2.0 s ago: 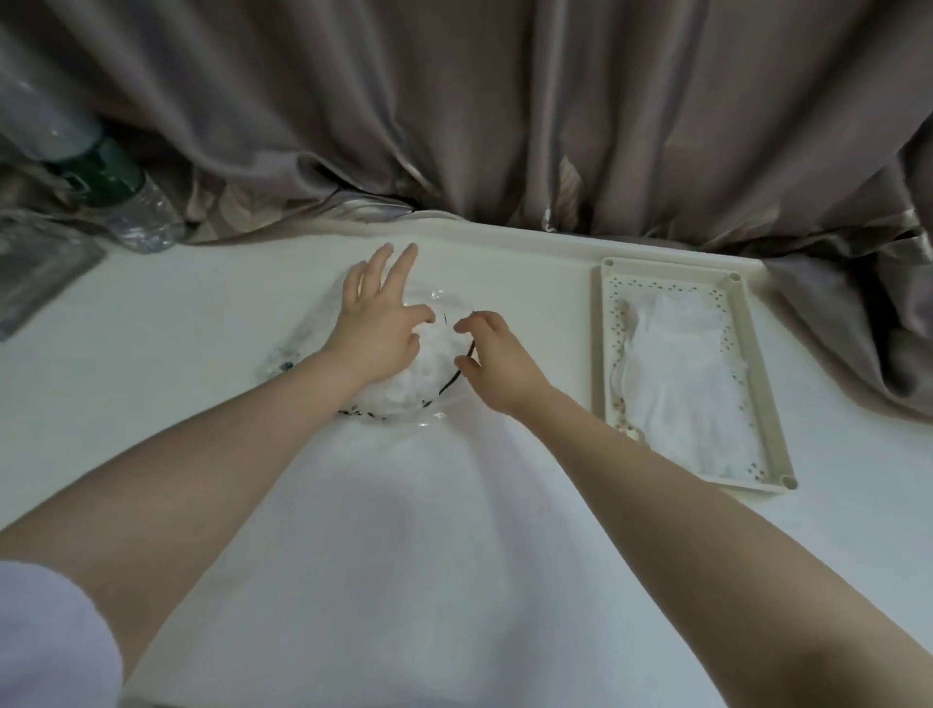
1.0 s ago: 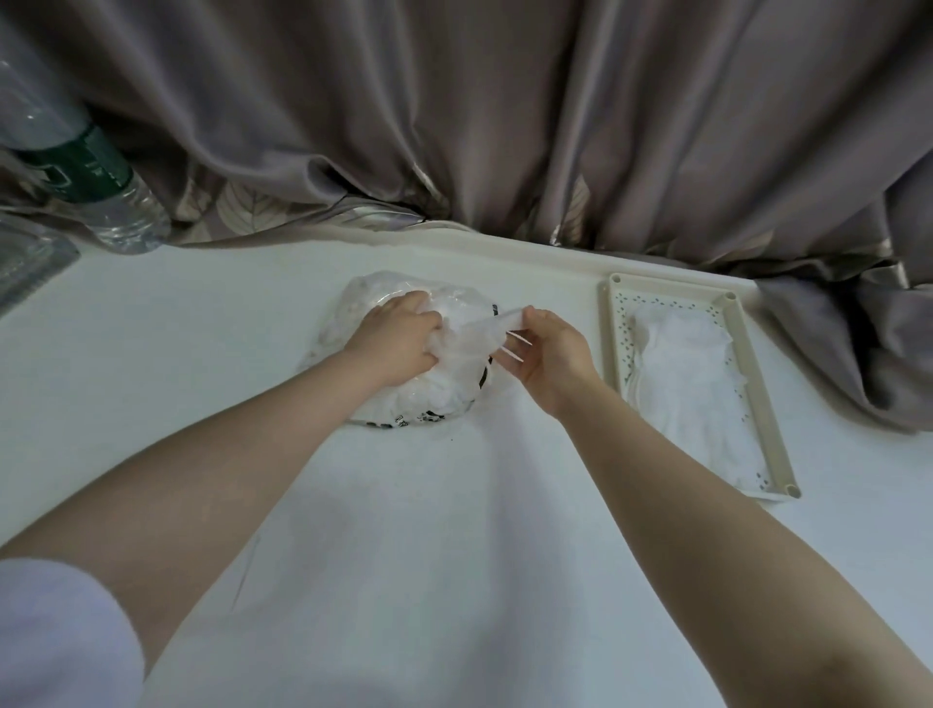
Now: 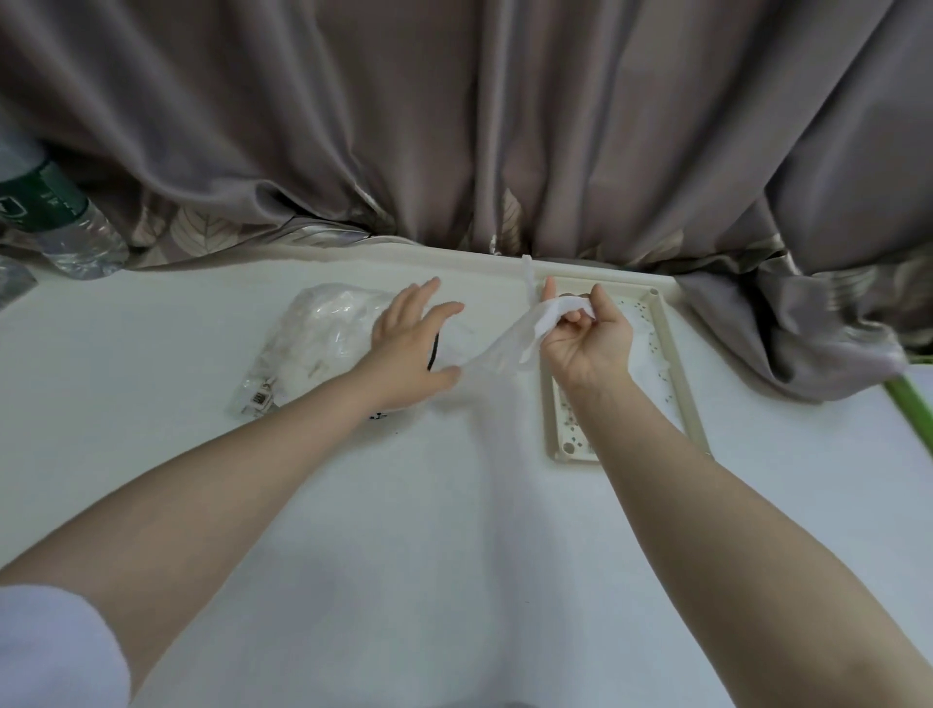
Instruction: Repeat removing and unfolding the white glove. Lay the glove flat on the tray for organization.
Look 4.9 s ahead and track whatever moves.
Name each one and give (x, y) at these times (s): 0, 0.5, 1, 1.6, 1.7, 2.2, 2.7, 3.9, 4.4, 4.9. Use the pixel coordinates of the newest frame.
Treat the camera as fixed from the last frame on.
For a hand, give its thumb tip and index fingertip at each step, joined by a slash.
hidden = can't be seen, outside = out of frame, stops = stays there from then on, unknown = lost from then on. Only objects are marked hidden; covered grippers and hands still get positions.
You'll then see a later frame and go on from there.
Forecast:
white glove: (522, 336) (620, 357) (682, 398) (694, 385) (674, 393) (626, 381) (621, 392) (627, 388) (686, 398) (640, 402)
left hand: (456, 368)/(463, 302) (551, 340)/(550, 342) (699, 351)/(736, 361) (643, 319)/(652, 325) (631, 311)/(647, 336) (597, 353)/(607, 329) (593, 349)/(594, 336) (603, 368)/(585, 383) (661, 401)/(666, 402) (623, 362)/(615, 356)
right hand: (585, 288)/(588, 306) (703, 327)/(702, 332) (720, 330)/(677, 349) (713, 329)/(689, 324) (691, 335)/(678, 322) (639, 350)/(620, 329) (633, 349)/(632, 360) (636, 349)/(623, 348) (687, 345)/(628, 360) (635, 340)/(622, 351)

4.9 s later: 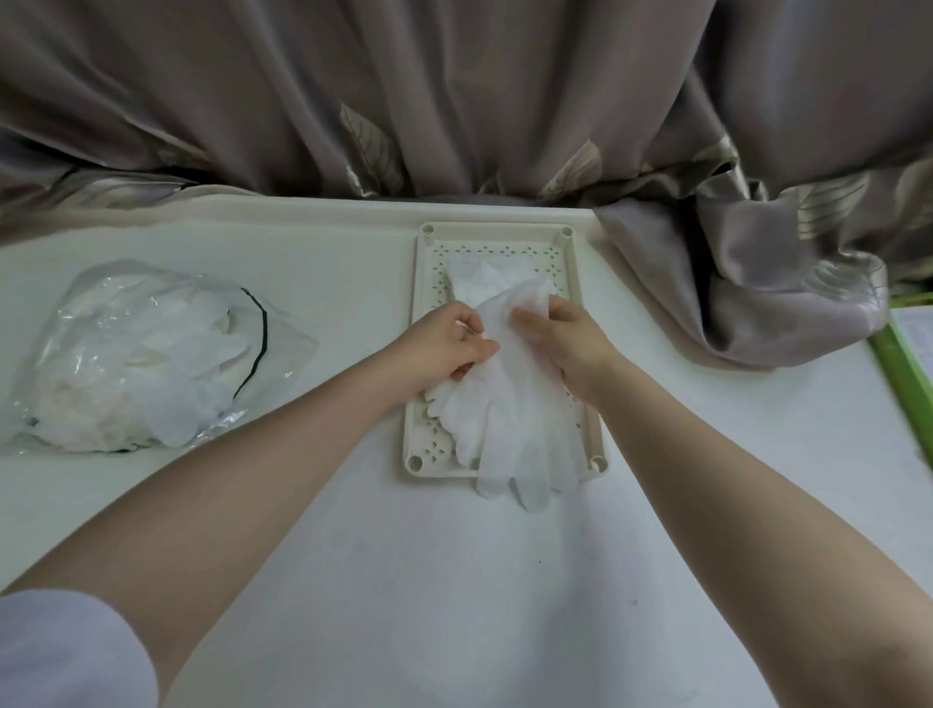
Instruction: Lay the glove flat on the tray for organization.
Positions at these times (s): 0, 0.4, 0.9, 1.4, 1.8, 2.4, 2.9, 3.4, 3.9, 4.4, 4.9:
white glove: (518, 394) (501, 374) (507, 366) (499, 360) (503, 352) (518, 365) stops
white glove: hidden hidden hidden hidden hidden hidden (199, 381) (150, 372) (166, 345) (237, 371) (340, 421)
left hand: (496, 342)/(484, 335) (450, 319)/(480, 298) (468, 331)/(491, 266) (490, 414)/(474, 328) (491, 391)/(470, 299) (197, 345)/(224, 335) (156, 369)/(148, 274) (172, 375)/(184, 305) (163, 354)/(180, 326) (193, 341)/(237, 337) (300, 349)/(256, 353)
right hand: (510, 312)/(507, 322) (527, 292)/(519, 261) (525, 282)/(516, 263) (494, 443)/(503, 343) (498, 436)/(525, 326) (274, 352)/(261, 350) (202, 356)/(197, 342) (139, 352)/(132, 356) (253, 281)/(226, 300) (339, 275)/(316, 302) (492, 348)/(473, 358)

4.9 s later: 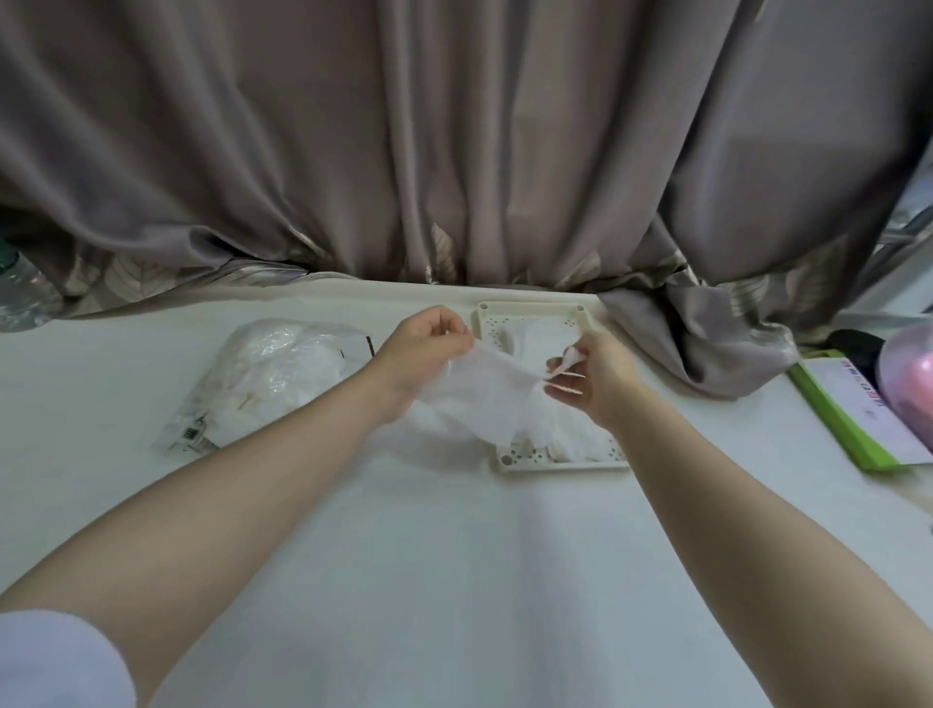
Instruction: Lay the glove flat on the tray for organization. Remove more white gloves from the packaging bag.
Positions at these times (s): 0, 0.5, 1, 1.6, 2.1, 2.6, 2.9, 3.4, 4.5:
white glove: (488, 394) (547, 393) (612, 376) (633, 375) (597, 389) (566, 394) (558, 393) (558, 391) (565, 378)
left hand: (473, 345)/(464, 339) (555, 328)/(558, 311) (563, 318)/(573, 322) (606, 306)/(617, 334) (551, 304)/(606, 346) (540, 357)/(536, 346) (523, 351)/(530, 332) (541, 389)/(536, 352) (532, 396)/(542, 367)
right hand: (572, 356)/(566, 357) (556, 351)/(558, 350) (623, 329)/(618, 328) (601, 359)/(587, 356) (598, 337)/(590, 349) (573, 332)/(555, 346) (568, 322)/(553, 337) (540, 384)/(539, 354) (572, 318)/(574, 325)

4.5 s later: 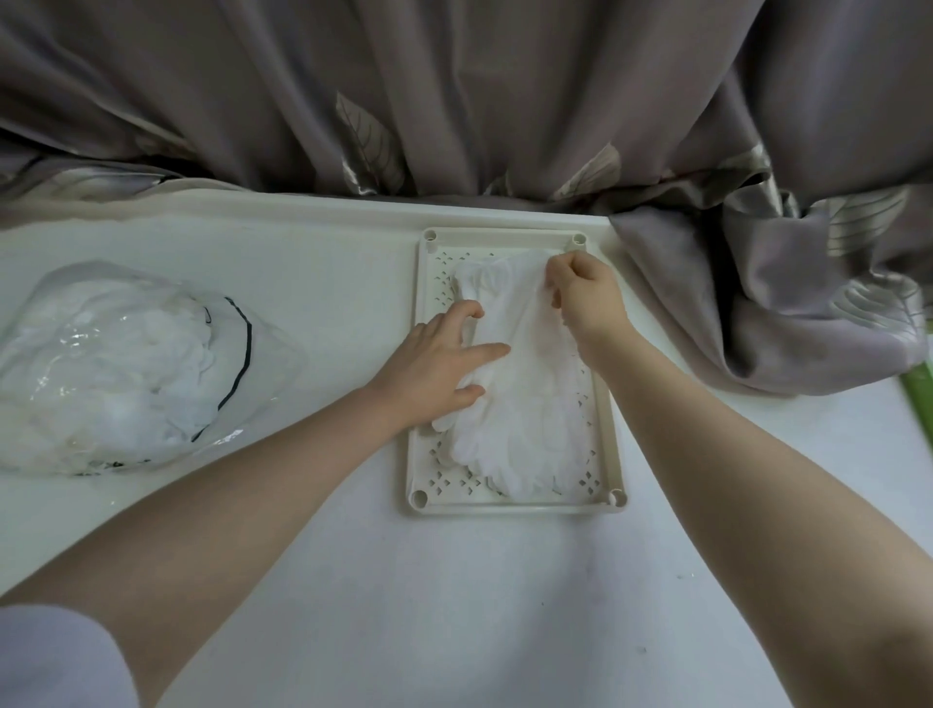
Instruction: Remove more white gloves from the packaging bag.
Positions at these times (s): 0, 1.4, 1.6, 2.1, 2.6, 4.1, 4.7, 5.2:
white glove: hidden hidden hidden (170, 417) (144, 400) (459, 456) (553, 445) (560, 433)
left hand: (482, 385)/(503, 340) (101, 372)/(108, 306) (73, 368)/(91, 290) (151, 408)/(171, 377) (134, 401)/(145, 387) (461, 409)/(487, 382) (511, 402)/(526, 400) (526, 375)/(533, 371)
right hand: (555, 267)/(553, 283) (179, 390)/(180, 368) (126, 403)/(153, 373) (196, 408)/(192, 409) (187, 384)/(149, 371) (496, 409)/(477, 416) (615, 361)/(582, 340) (589, 360)/(557, 348)

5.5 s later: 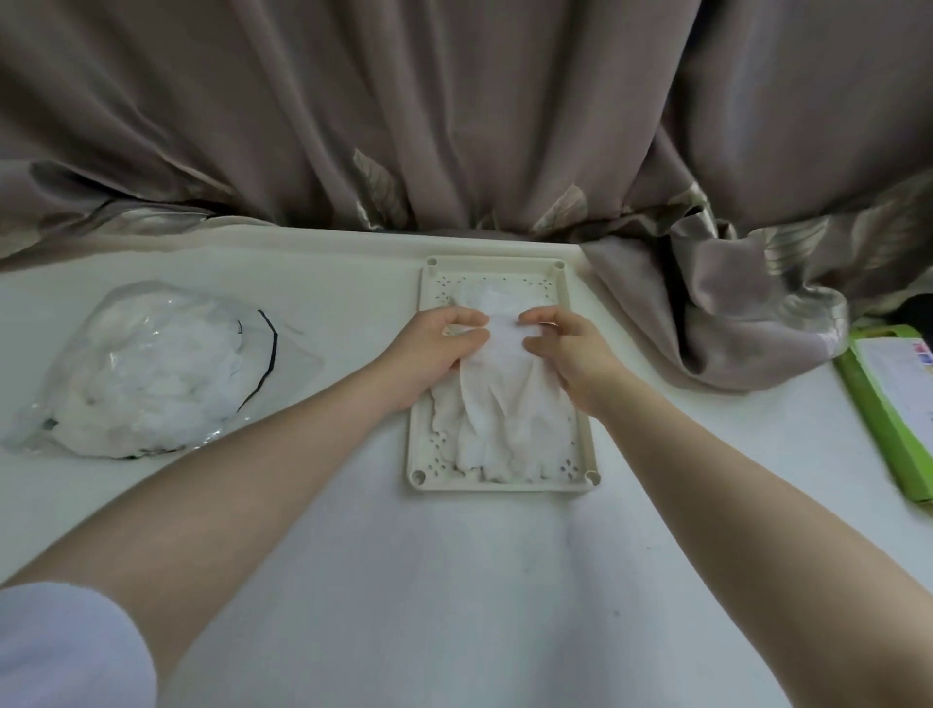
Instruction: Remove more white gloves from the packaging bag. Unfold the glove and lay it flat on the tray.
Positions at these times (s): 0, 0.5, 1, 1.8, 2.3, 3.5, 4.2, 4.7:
white glove: (507, 387) (502, 368) (516, 377) (503, 373) (499, 370) (502, 375) (495, 379) (467, 367)
left hand: (486, 332)/(490, 320) (481, 338)/(496, 311) (492, 349)/(512, 347) (470, 355)/(482, 357) (490, 305)/(489, 298) (501, 342)/(480, 275) (493, 416)/(476, 328) (442, 370)/(412, 316)
right hand: (525, 348)/(520, 321) (515, 340)/(510, 295) (530, 345)/(515, 302) (533, 345)/(526, 287) (526, 363)/(512, 289) (512, 353)/(526, 285) (480, 431)/(516, 339) (445, 434)/(488, 340)

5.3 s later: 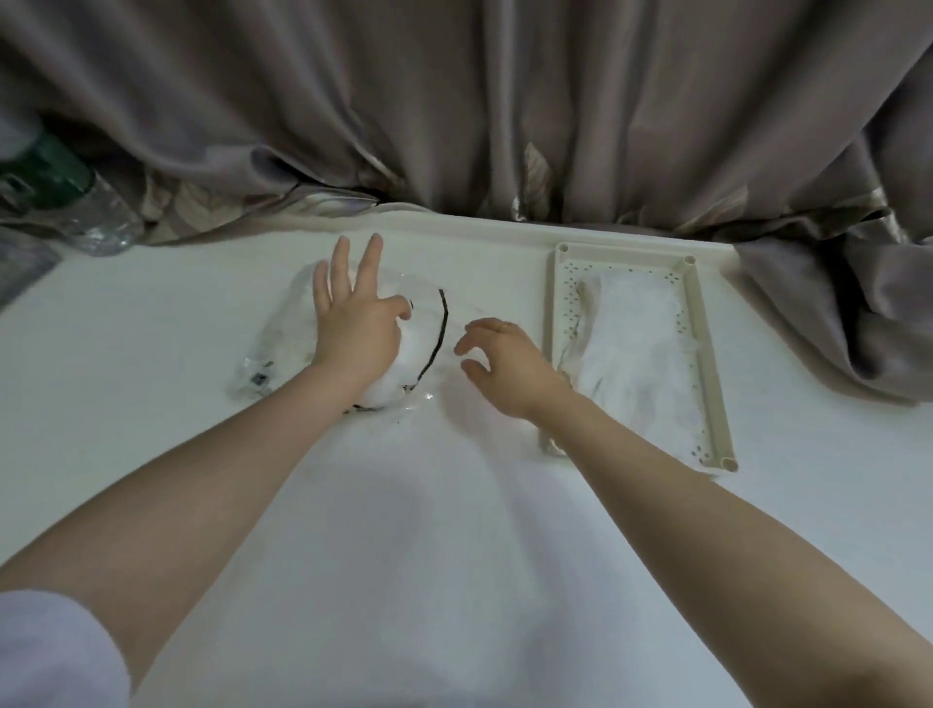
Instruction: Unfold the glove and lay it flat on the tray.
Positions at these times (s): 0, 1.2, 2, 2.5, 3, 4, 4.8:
white glove: hidden (393, 337) (386, 330) (350, 333) (436, 345) (676, 381) (636, 391)
clear plastic bag of gloves: (350, 340) (344, 339) (329, 336) (341, 336) stops
left hand: (380, 316)/(401, 313) (371, 346)/(381, 335) (365, 304)/(382, 283) (351, 265)/(356, 291) (422, 325)/(406, 334) (649, 289)/(661, 334) (644, 381)/(646, 360)
right hand: (468, 358)/(455, 341) (427, 322)/(417, 317) (438, 259)/(433, 262) (429, 311)/(433, 316) (464, 290)/(474, 300) (701, 277)/(665, 298) (670, 357)/(666, 311)

